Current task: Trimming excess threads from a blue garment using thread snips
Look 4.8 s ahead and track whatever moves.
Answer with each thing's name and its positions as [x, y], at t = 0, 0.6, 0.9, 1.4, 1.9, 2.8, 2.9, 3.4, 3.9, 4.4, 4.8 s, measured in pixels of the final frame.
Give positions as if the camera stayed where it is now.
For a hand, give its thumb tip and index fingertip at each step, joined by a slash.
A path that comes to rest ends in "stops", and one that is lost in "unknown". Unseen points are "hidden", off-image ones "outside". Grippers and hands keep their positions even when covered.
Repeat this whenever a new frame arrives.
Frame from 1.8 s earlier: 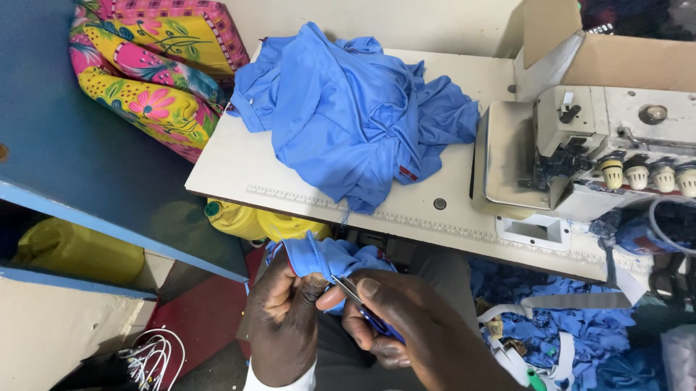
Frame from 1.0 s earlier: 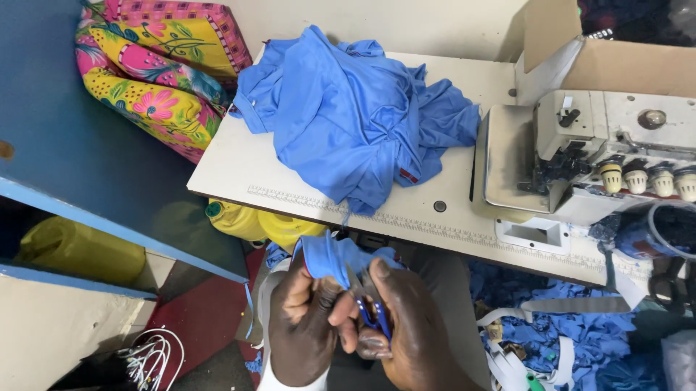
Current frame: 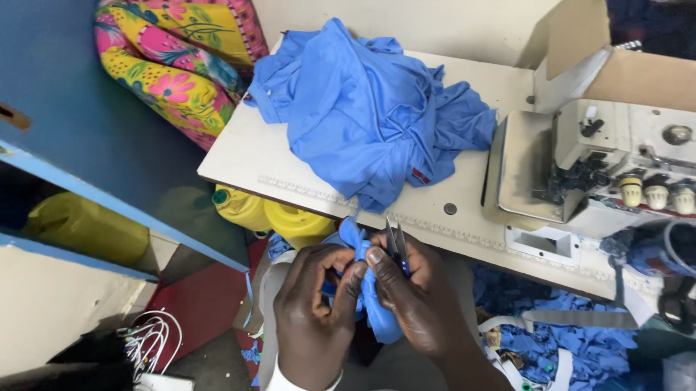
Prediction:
small blue garment: [367, 280] [367, 292] [359, 286] [363, 292] [353, 288] [361, 288] [364, 287] [365, 281] [357, 266] [365, 259] [368, 257]
blue-handled thread snips: [398, 250] [393, 242] [388, 258] [388, 251] [380, 274] [392, 268] [398, 261] [407, 249] [384, 291] [380, 299] [383, 297]
left hand: [356, 265]/[352, 258] [341, 272]/[348, 267] [351, 264]/[349, 262] [325, 246]/[339, 278] [340, 252]/[349, 262] [355, 257]/[355, 261] [354, 256]/[357, 263] [348, 254]/[347, 254] [337, 249]/[345, 252] [339, 248]/[353, 253] [346, 255]/[360, 255]
right hand: [373, 254]/[367, 255] [374, 252]/[371, 258] [365, 254]/[362, 265] [374, 259]/[366, 253] [356, 267]/[363, 280] [365, 257]/[364, 268] [372, 255]/[366, 255] [383, 250]/[380, 229] [390, 268]/[348, 287] [383, 268]/[353, 301] [382, 264]/[353, 299]

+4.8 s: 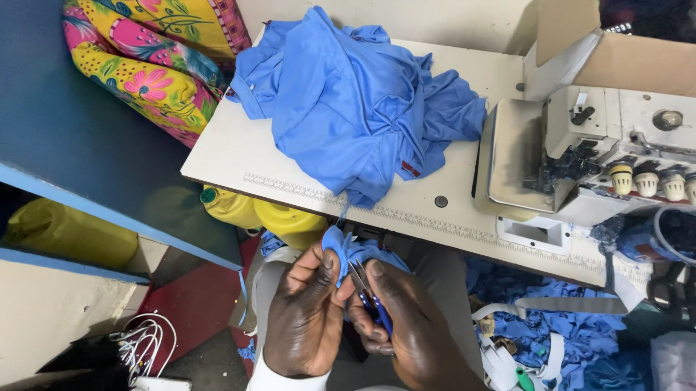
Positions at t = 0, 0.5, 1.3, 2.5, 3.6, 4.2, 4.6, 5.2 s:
small blue garment: [355, 256] [354, 251] [355, 270] [370, 271] [383, 254] [345, 260] [336, 251] [339, 262]
blue-handled thread snips: [371, 298] [388, 282] [392, 247] [401, 214] [424, 189] [382, 227] [377, 251] [378, 236]
left hand: [332, 255]/[347, 254] [342, 263]/[354, 264] [343, 263]/[340, 264] [348, 256]/[353, 263] [342, 275]/[348, 254] [328, 254]/[322, 242] [331, 253]/[324, 242] [324, 244]/[323, 244]
right hand: [369, 264]/[340, 301] [407, 242]/[362, 290] [367, 249]/[369, 253] [380, 216]/[397, 237] [415, 178]/[428, 200] [372, 221]/[360, 233] [354, 258]/[352, 244] [359, 242]/[357, 250]

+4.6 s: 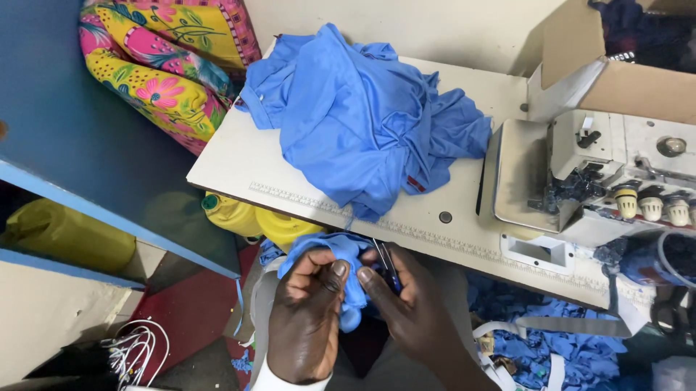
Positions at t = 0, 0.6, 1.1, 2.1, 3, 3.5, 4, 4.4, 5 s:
small blue garment: [346, 266] [350, 277] [353, 262] [354, 261] [350, 266] [350, 281] [349, 276] [355, 288] [352, 269]
blue-handled thread snips: [388, 267] [389, 252] [374, 311] [373, 318] [402, 305] [390, 279] [391, 287] [393, 273] hidden
left hand: [341, 267]/[334, 256] [335, 258]/[333, 258] [334, 260]/[328, 256] [343, 272]/[339, 263] [350, 280]/[350, 271] [345, 272]/[341, 261] [355, 285]/[352, 294] [347, 282]/[343, 285] [335, 280]/[334, 273]
right hand: [365, 274]/[363, 260] [371, 258]/[368, 266] [378, 284]/[339, 309] [372, 289]/[353, 322] [418, 279]/[379, 313] [365, 283]/[367, 278] [371, 281]/[369, 276] [369, 277]/[368, 283] [375, 316]/[350, 329]

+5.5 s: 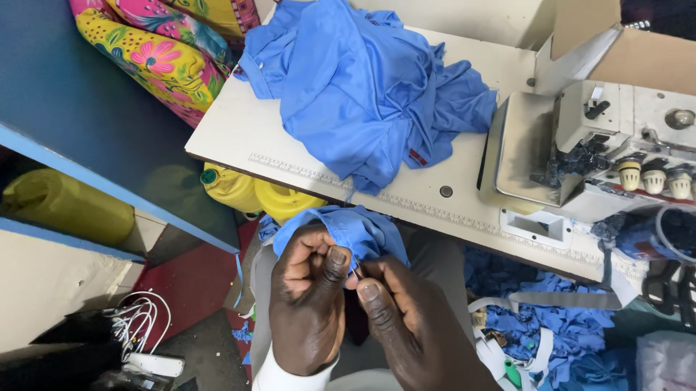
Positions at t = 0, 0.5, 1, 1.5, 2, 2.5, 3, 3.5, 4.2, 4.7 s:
small blue garment: [350, 236] [351, 238] [355, 236] [362, 241] [360, 239] [363, 241] [358, 240] [357, 252] [366, 249] [352, 247]
blue-handled thread snips: hidden hidden hidden hidden hidden hidden [389, 282] [415, 253] [409, 234] [410, 232]
left hand: [341, 251]/[337, 243] [344, 253]/[341, 252] [348, 256]/[350, 259] [343, 252]/[348, 238] [351, 255]/[353, 248] [355, 258]/[356, 250] [356, 252]/[358, 249] [339, 245]/[343, 234] [377, 261]/[369, 252] [394, 272]/[364, 241]
right hand: [363, 285]/[343, 288] [363, 284]/[339, 284] [364, 274]/[349, 291] [363, 282]/[339, 293] [364, 282]/[355, 301] [373, 286]/[368, 304] [392, 245]/[381, 306] [378, 256]/[388, 252] [381, 252]/[386, 240] [384, 236]/[380, 242]

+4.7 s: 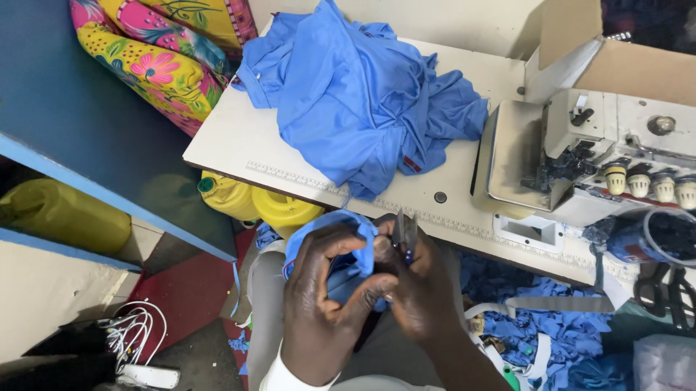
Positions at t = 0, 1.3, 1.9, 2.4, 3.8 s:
small blue garment: [348, 252] [364, 261] [344, 257] [343, 258] [348, 242]
blue-handled thread snips: [405, 237] [408, 226] [394, 252] stops
left hand: [388, 275]/[359, 245] [368, 265]/[358, 254] [340, 247]/[333, 241] [332, 246]/[324, 242] [355, 249]/[357, 243]
right hand: [379, 241]/[375, 247] [378, 231]/[378, 237] [356, 253]/[358, 238] [364, 250]/[357, 236] [372, 247]/[362, 246]

